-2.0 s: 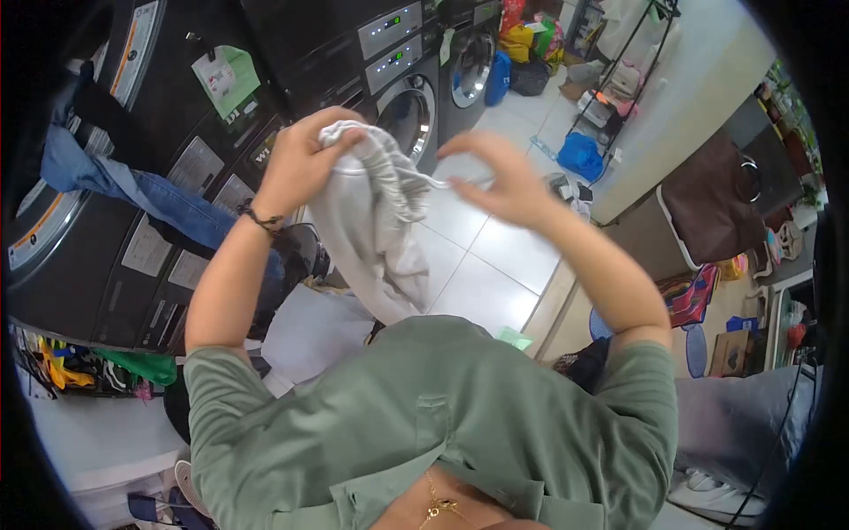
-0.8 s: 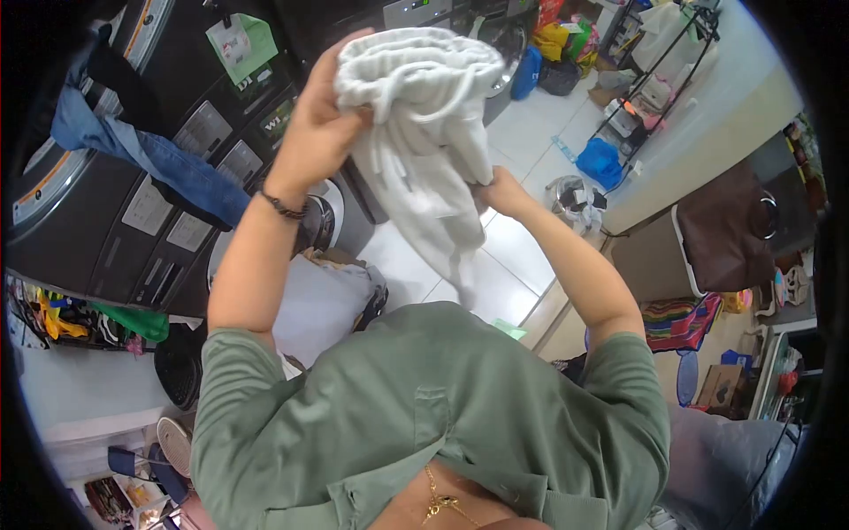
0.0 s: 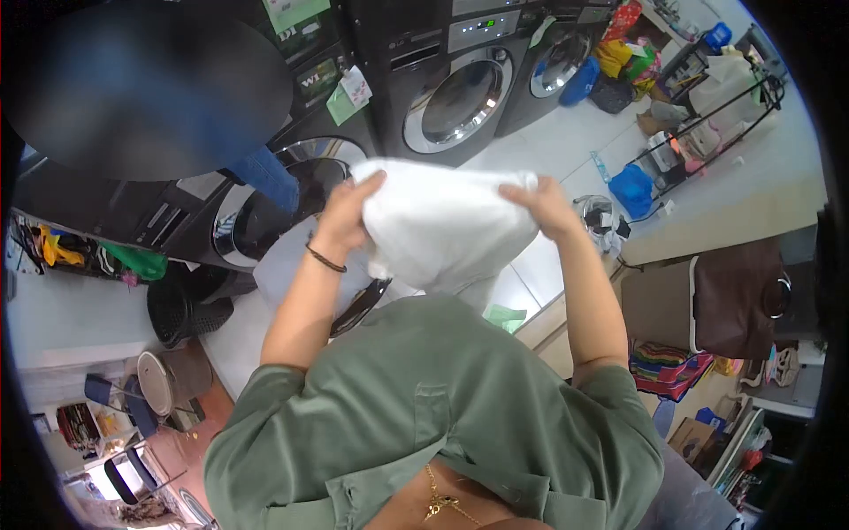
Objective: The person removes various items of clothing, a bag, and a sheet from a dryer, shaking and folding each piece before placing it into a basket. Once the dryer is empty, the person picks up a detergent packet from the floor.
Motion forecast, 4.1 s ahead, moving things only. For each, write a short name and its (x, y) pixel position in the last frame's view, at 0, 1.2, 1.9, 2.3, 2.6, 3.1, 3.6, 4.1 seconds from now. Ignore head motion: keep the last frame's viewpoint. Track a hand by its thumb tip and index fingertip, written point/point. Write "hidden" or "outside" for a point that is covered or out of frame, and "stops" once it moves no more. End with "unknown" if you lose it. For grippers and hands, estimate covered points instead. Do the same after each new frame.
white drawstring pants: (444, 225) (199, 242) (299, 275) stops
blue jeans: (259, 170) (259, 170) (112, 122) (135, 119) (136, 129) (434, 221) (419, 247) (430, 244)
left hand: (377, 172)/(388, 167) (183, 309)/(170, 305) (281, 332)/(291, 321) (110, 220)/(118, 190) (82, 120)/(94, 112) (425, 320)/(450, 302) (414, 207)/(437, 189) (331, 172)/(358, 156)
right hand: (505, 185)/(503, 181) (183, 176)/(186, 173) (133, 139)/(144, 129) (233, 207)/(231, 191) (386, 311)/(378, 292) (550, 210)/(544, 181) (486, 279)/(491, 248) (551, 243)/(549, 226)

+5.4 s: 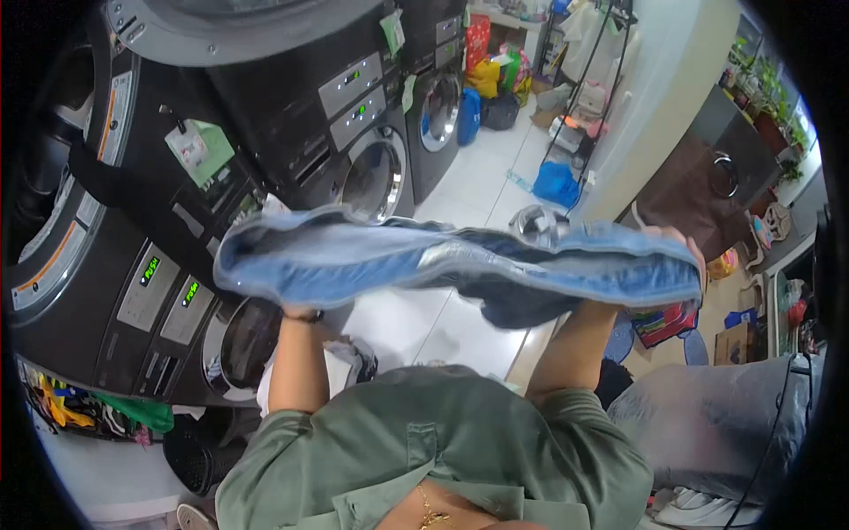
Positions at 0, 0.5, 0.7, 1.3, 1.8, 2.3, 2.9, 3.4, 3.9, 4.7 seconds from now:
blue jeans: (451, 265) (415, 218) (384, 229) (284, 213) (259, 240) (391, 316) (268, 293) (163, 407) (292, 389) (320, 393)
left hand: (343, 238)/(321, 217) (383, 137)/(379, 123) (303, 143)/(308, 133) (206, 189)/(207, 184) (149, 250)/(155, 227) (325, 328)/(334, 319) (254, 335)/(247, 318) (165, 438)/(157, 438) (342, 387)/(339, 386) (297, 386)/(289, 396)
right hand: (681, 285)/(678, 257) (394, 94)/(402, 58) (466, 170)/(426, 178) (411, 246)/(382, 262) (400, 244)/(396, 239) (402, 257)/(405, 256) (270, 225)/(254, 188) (121, 322)/(117, 318) (295, 315)/(291, 300) (298, 382)/(286, 366)

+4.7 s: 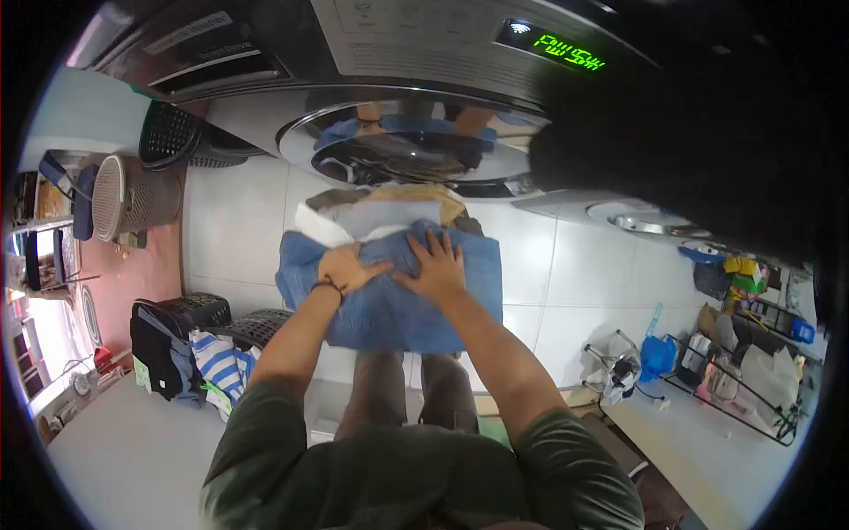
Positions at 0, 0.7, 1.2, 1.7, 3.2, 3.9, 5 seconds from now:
blue jeans: (395, 291) (389, 277) (391, 345) stops
black pants with striped drawstring: (663, 152) (663, 152) hidden hidden outside hidden outside
left hand: (388, 265)/(359, 244) (378, 249)/(351, 232) (394, 398)/(390, 374) unknown
right hand: (398, 270)/(410, 232) (405, 252)/(413, 229) unknown

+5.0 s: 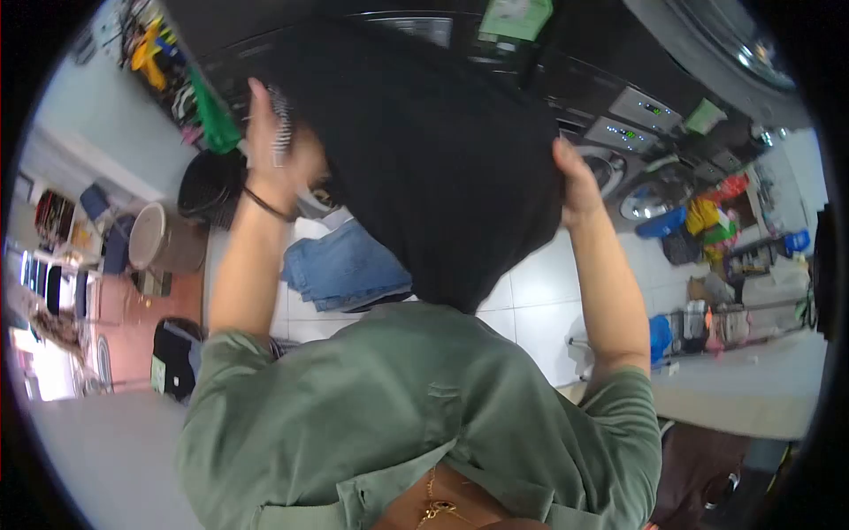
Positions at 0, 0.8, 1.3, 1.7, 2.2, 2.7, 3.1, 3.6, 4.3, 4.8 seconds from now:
black pants with striped drawstring: (431, 166) (311, 163) (341, 256) (369, 238) (398, 226) hidden hidden hidden hidden hidden
left hand: (267, 89)/(336, 76) (241, 167)/(216, 156) (308, 274)/(295, 263) (361, 212)/(354, 194) (520, 314)/(522, 306) (565, 261)/(555, 257) (648, 244)/(640, 239) (785, 242)/(785, 259) (676, 270)/(675, 265) (669, 264)/(668, 261)
right hand: (534, 158)/(514, 149) (388, 126)/(383, 116) (389, 250)/(398, 236) (426, 271)/(432, 253) (527, 415)/(533, 410) (576, 359)/(573, 362) (639, 330)/(637, 332) (670, 324)/(668, 326) (665, 308)/(664, 309) (672, 333)/(670, 334)

